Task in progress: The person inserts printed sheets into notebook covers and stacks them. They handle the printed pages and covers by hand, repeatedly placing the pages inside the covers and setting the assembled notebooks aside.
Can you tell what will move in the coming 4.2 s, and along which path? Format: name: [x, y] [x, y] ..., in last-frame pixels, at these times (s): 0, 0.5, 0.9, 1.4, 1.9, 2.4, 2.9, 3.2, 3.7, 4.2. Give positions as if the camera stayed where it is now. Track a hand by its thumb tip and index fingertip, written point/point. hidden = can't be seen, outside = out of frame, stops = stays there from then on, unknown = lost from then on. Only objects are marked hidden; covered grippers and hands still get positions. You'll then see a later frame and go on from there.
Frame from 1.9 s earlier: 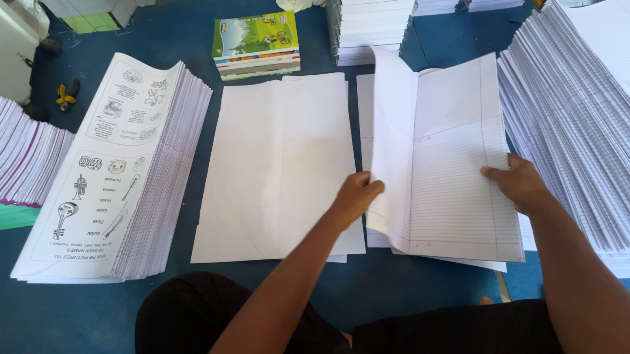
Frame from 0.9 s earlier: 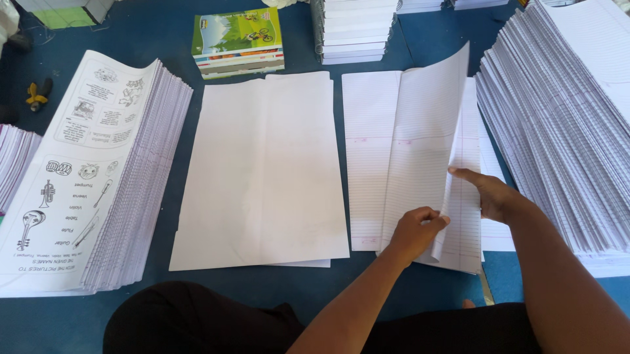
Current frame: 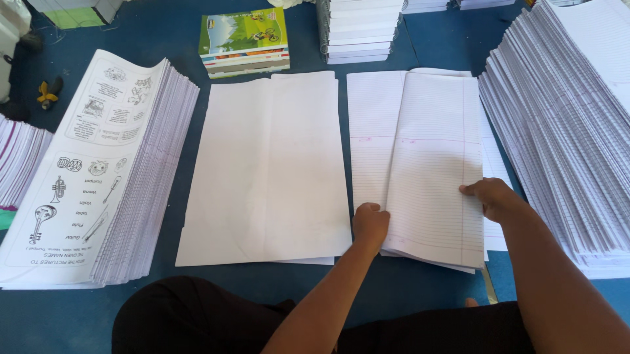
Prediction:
folded bundle of ruled pages: [436, 169] [431, 164] [429, 163] [425, 156] [380, 142] [321, 151] [314, 165] stops
white sheet printed with instrument pictures: [267, 169] [267, 169] [267, 169] [267, 169] [267, 169] [267, 169] [238, 177] stops
left hand: [386, 212]/[378, 207] [392, 215]/[389, 211] [387, 213]/[386, 210] [370, 215]/[371, 217] [244, 194]/[241, 193] [197, 215]/[187, 214] [203, 220]/[189, 221] [202, 225]/[194, 226] [201, 209]/[199, 213] [204, 202]/[199, 205]
right hand: [460, 186]/[469, 188] [453, 183]/[470, 190] [451, 183]/[464, 195] [451, 170]/[454, 167] [402, 161]/[406, 156] [344, 170]/[345, 164] [338, 182]/[340, 177] [339, 183]/[343, 180] stops

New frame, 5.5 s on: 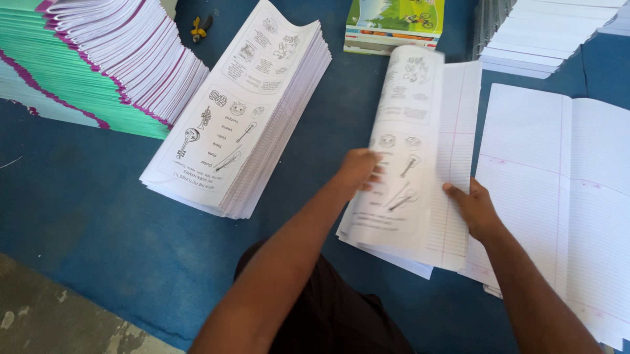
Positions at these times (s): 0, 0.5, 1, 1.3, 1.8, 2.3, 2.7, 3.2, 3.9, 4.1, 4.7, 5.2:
folded bundle of ruled pages: [451, 162] [427, 166] [432, 168] [433, 167] [433, 167] [440, 168] [448, 225] [459, 225] [428, 168] [428, 170] [434, 162] [434, 168]
white sheet printed with instrument pictures: [399, 152] [369, 147] [374, 152] [373, 152] [375, 152] [389, 151] [429, 158] [426, 161] [426, 164] [427, 166] [432, 160] [431, 166]
thin stack of printed index sheets: [379, 253] [391, 258] [392, 261] stops
left hand: [380, 156]/[383, 159] [392, 183]/[350, 157] [391, 200]/[377, 186] [400, 206]/[385, 202] [393, 210]/[385, 206] [416, 194]/[400, 203] [443, 210]/[439, 214] [444, 205]/[441, 206] [384, 170]/[385, 170] [389, 171]/[388, 174] [397, 168]/[399, 171] [395, 177]/[396, 176]
right hand: [446, 186]/[447, 182] [445, 189]/[448, 187] [446, 190]/[448, 188] [445, 191]/[450, 189] [445, 192]/[450, 189] [446, 190]/[448, 188] [449, 191]/[447, 188] [449, 188]/[446, 188] [453, 191]/[450, 185] [456, 187]/[450, 187] [480, 173]/[471, 183] [456, 194]/[462, 183]

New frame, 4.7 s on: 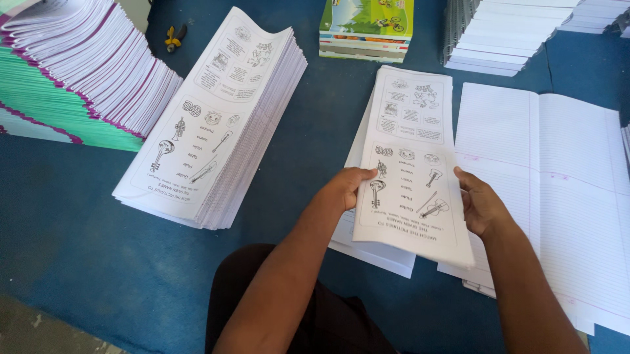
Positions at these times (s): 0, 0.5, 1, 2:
folded bundle of ruled pages: [411, 162] [412, 169] [431, 122] [472, 94]
white sheet printed with instrument pictures: [409, 160] [410, 167] [429, 120] [469, 92]
left hand: [376, 170]/[379, 173] [375, 179]/[376, 178] [380, 138]/[381, 137] [392, 139]/[389, 125]
right hand: [455, 171]/[447, 181] [434, 193]/[439, 182] [449, 173]/[447, 161] [492, 148]/[507, 122]

